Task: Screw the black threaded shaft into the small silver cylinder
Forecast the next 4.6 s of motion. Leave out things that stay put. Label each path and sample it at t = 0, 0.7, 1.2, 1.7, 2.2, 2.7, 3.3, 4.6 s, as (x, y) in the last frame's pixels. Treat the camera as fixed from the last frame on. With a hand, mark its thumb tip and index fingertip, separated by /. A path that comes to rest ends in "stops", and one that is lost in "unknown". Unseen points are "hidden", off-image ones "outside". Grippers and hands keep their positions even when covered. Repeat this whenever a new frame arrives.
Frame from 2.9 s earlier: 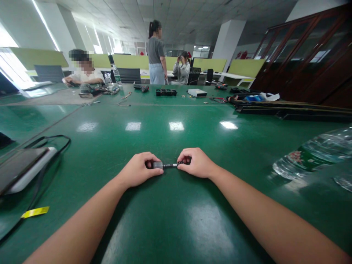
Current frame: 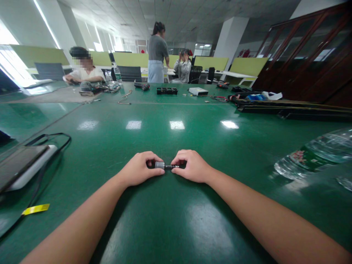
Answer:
black threaded coil-like shaft: (176, 166) (182, 162) (171, 165) (171, 166) (172, 166) (172, 167) (176, 165) (181, 162)
right hand: (173, 171)/(172, 169) (178, 166)/(177, 164) (173, 171)/(166, 164) (172, 170)/(167, 166) (168, 171)/(165, 167) (169, 171)/(167, 168) (173, 168)/(173, 167) (178, 165)/(175, 163)

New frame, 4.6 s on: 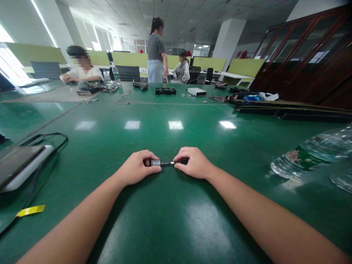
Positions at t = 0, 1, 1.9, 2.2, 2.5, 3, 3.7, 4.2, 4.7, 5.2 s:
black threaded coil-like shaft: (179, 161) (167, 164) (170, 166) (170, 166) (170, 165) (171, 165) (182, 155) (179, 161) (167, 165) (168, 165)
left hand: (161, 169)/(160, 164) (161, 160)/(161, 165) (162, 172)/(163, 164) (162, 172)/(160, 163) (163, 172)/(157, 165) (163, 171)/(157, 165) (161, 169)/(155, 164) (161, 169)/(155, 164) (162, 171)/(156, 165) (163, 167)/(160, 165)
right hand: (176, 165)/(173, 163) (172, 166)/(165, 157) (169, 170)/(165, 165) (167, 170)/(164, 167) (167, 170)/(164, 166) (169, 170)/(166, 167) (179, 160)/(177, 158) (175, 165)/(174, 163) (172, 168)/(165, 159) (172, 168)/(164, 161)

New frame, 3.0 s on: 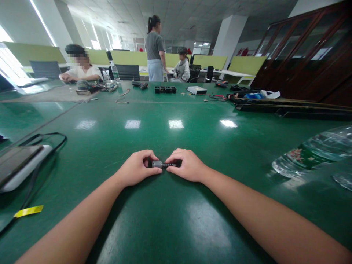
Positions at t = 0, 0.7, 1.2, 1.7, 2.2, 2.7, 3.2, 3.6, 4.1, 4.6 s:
black threaded coil-like shaft: (171, 165) (182, 154) (178, 161) (167, 164) (167, 165) (169, 166) (169, 166) (170, 166) (170, 166) (178, 164)
right hand: (168, 169)/(166, 166) (179, 159)/(177, 157) (175, 164)/(173, 162) (172, 167)/(164, 159) (171, 167)/(164, 160) (168, 171)/(165, 165) (166, 170)/(163, 168) (167, 170)/(164, 167) (168, 171)/(167, 168) (174, 168)/(174, 166)

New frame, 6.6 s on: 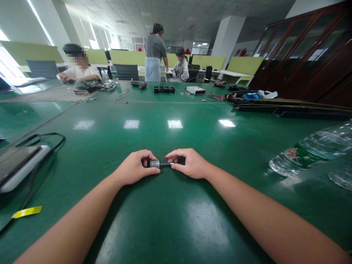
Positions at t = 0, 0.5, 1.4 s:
right hand: (173, 166)/(165, 158) (171, 167)/(164, 157) (167, 171)/(163, 165)

